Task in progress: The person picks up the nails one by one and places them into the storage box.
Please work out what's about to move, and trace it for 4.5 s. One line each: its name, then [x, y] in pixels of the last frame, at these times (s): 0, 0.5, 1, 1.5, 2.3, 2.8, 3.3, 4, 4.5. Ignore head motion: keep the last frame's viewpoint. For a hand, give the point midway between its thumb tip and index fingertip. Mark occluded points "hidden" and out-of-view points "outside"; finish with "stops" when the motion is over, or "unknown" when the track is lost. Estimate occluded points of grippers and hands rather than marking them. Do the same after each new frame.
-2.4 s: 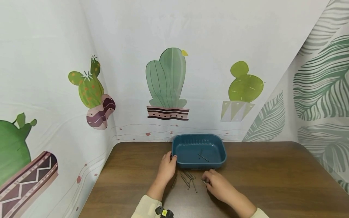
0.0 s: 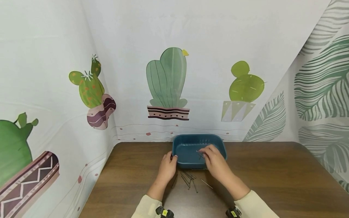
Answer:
metal nail: [200, 152] [200, 148] [200, 147] hidden hidden [199, 160] stops
right hand: [203, 154] [204, 151] [203, 150] [201, 147] [200, 152] [200, 158] [200, 167] [200, 179] [201, 183]

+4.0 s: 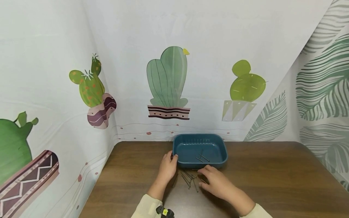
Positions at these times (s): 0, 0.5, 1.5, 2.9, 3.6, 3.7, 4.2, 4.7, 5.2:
metal nail: [207, 183] [207, 183] [201, 180] [202, 179] [205, 173] [205, 170] [206, 161] [208, 154] [208, 150]
right hand: [200, 179] [201, 183] [202, 181] [204, 179] [206, 175] [206, 173] [207, 163] [211, 152] [212, 148]

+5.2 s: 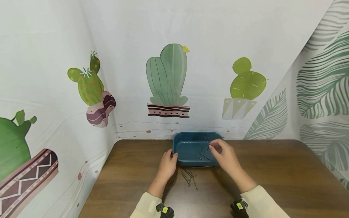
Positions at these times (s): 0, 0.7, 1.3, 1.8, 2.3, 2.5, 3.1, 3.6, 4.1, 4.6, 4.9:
metal nail: [208, 148] [202, 157] stops
right hand: [211, 147] [213, 147] [211, 151] [208, 166] [211, 172] [213, 172] [213, 173] [214, 174] [216, 178] stops

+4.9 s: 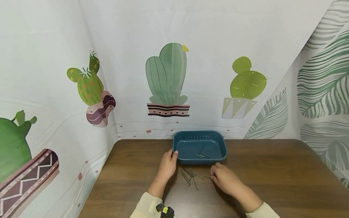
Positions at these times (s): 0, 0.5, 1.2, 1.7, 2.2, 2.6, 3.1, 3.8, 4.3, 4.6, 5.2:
metal nail: [208, 177] [205, 170] [206, 154] [209, 148] [204, 157] hidden hidden hidden hidden hidden hidden
right hand: [214, 178] [211, 172] [212, 158] [213, 151] [212, 149] [212, 148] [210, 151] [208, 159] [205, 171] [204, 177] [204, 181]

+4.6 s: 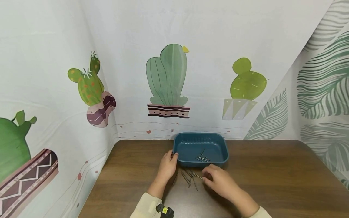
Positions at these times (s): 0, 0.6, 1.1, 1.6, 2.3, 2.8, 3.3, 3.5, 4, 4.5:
metal nail: [198, 176] [198, 176] [198, 177] [199, 176] [199, 175] [198, 174] [196, 170] [199, 164] [206, 151] [210, 144]
right hand: [204, 178] [204, 181] [205, 181] [205, 181] [206, 180] [207, 179] [205, 175] [205, 170] [212, 157] [216, 151]

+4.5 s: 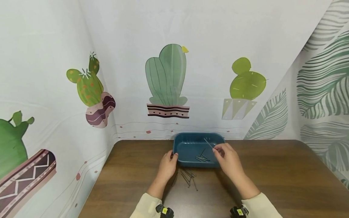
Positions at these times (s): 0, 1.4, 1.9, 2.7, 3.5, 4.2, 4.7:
metal nail: [209, 144] [206, 157] hidden hidden hidden hidden hidden
left hand: [176, 152] [176, 153] [174, 150] [172, 163] [175, 180] [174, 183] [173, 184]
right hand: [216, 151] [219, 150] [222, 151] [228, 149] [228, 151] stops

